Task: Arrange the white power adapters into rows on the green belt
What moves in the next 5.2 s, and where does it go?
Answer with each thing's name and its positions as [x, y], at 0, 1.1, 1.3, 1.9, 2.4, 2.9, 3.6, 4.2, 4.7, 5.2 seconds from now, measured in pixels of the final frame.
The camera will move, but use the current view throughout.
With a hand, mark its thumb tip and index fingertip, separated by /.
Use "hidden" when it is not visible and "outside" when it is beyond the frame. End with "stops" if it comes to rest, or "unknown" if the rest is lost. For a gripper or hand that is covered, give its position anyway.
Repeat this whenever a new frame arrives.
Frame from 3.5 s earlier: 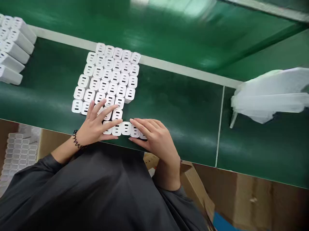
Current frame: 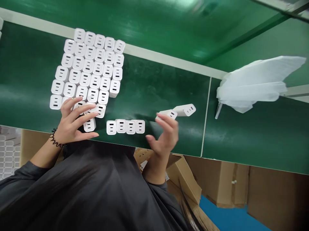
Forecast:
white power adapter: [168, 115] [157, 102] stops
white power adapter: [89, 125] [98, 128] [98, 127] [99, 121] [99, 122] [99, 124] [99, 126] [99, 126] [99, 126] hidden
row of white power adapters: [126, 127] [124, 127] [124, 126] [130, 127] [133, 126] [131, 126] [123, 127] stops
left hand: [98, 133]/[98, 114] [100, 135]/[98, 124] [104, 142]/[102, 131] [133, 137]/[135, 115] [135, 132]/[135, 118] [134, 137]/[137, 116] [109, 136]/[121, 114] [102, 136]/[108, 113] [102, 138]/[109, 117] [111, 143]/[118, 119]
right hand: [147, 134]/[155, 118] [122, 132]/[122, 117] [125, 140]/[136, 115] [138, 130]/[140, 117] [136, 133]/[142, 118] [136, 135]/[140, 119] [126, 132]/[127, 116] [130, 135]/[137, 117] [127, 134]/[131, 118] [128, 137]/[132, 118]

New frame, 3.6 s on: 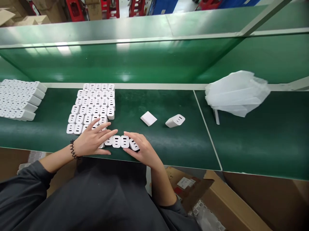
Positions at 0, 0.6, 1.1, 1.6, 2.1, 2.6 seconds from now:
row of white power adapters: [121, 142] [122, 141] [122, 141] [122, 141] [125, 143] [127, 144]
left hand: [111, 152]/[117, 131] [105, 152]/[108, 131] [106, 155]/[109, 135] [114, 159]/[115, 135] [125, 157]/[128, 134] [131, 150]/[126, 136]
right hand: [125, 147]/[123, 132] [128, 149]/[128, 132] [126, 149]/[124, 133] [127, 151]/[125, 133] [133, 152]/[131, 132] [132, 151]/[133, 130]

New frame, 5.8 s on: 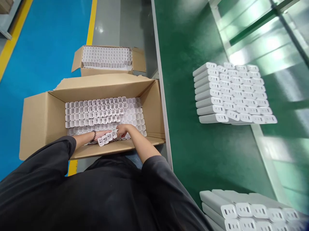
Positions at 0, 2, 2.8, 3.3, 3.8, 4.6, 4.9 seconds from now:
white power adapter: [101, 142] [100, 141] [103, 137] [103, 139] [103, 139] [106, 136] [111, 128]
row of white power adapters: [111, 137] [108, 137] [110, 130] [107, 135] [107, 136] [110, 131] [116, 123]
left hand: [112, 132]/[113, 137] [113, 131]/[114, 138] [113, 119]/[119, 128] [113, 120]/[118, 129] [113, 122]/[117, 130] [113, 117]/[120, 126] [114, 108]/[122, 116]

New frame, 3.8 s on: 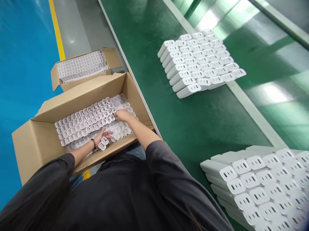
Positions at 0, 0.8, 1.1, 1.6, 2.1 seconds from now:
white power adapter: [102, 146] [103, 142] [105, 134] hidden hidden
row of white power adapters: [105, 141] [106, 136] [106, 127] hidden hidden
left hand: [106, 126]/[113, 133] [104, 122]/[113, 128] [101, 113]/[111, 118] [111, 119]/[114, 122] [100, 148]/[102, 143]
right hand: [115, 120]/[115, 117] [116, 116]/[117, 113] [108, 131]/[106, 129] [119, 119]/[120, 117] [114, 103]/[116, 99]

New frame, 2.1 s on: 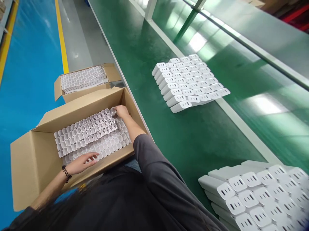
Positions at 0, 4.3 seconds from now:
left hand: [98, 161]/[100, 155] [243, 209]/[291, 215]
right hand: [113, 114]/[114, 111] outside

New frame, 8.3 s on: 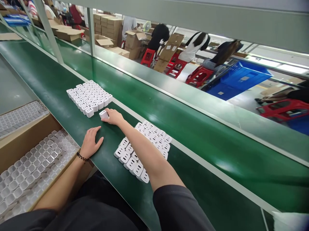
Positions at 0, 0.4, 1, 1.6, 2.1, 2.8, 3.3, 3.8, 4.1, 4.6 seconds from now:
white power adapter: [105, 116] [113, 106] [112, 100] [113, 101] [113, 98] stops
white power adapter: [103, 114] [112, 103] [109, 97] [112, 96] stops
white power adapter: [145, 176] [145, 176] [145, 176] [145, 176] [145, 176] [145, 176] [145, 176] [147, 174] [149, 177] [156, 184]
left hand: [102, 137]/[100, 127] [101, 137]/[102, 130] [100, 136]/[102, 131] [100, 137]/[102, 133] [104, 138]/[104, 135] [123, 162]/[126, 148] [122, 159]/[125, 144] stops
right hand: [102, 119]/[105, 111] [112, 109]/[114, 104] [110, 104]/[113, 97] [112, 105]/[115, 95] [143, 130]/[139, 122] [143, 182]/[149, 169] [144, 181]/[151, 169] [140, 179]/[144, 169] [140, 179]/[141, 171] [148, 183]/[154, 176]

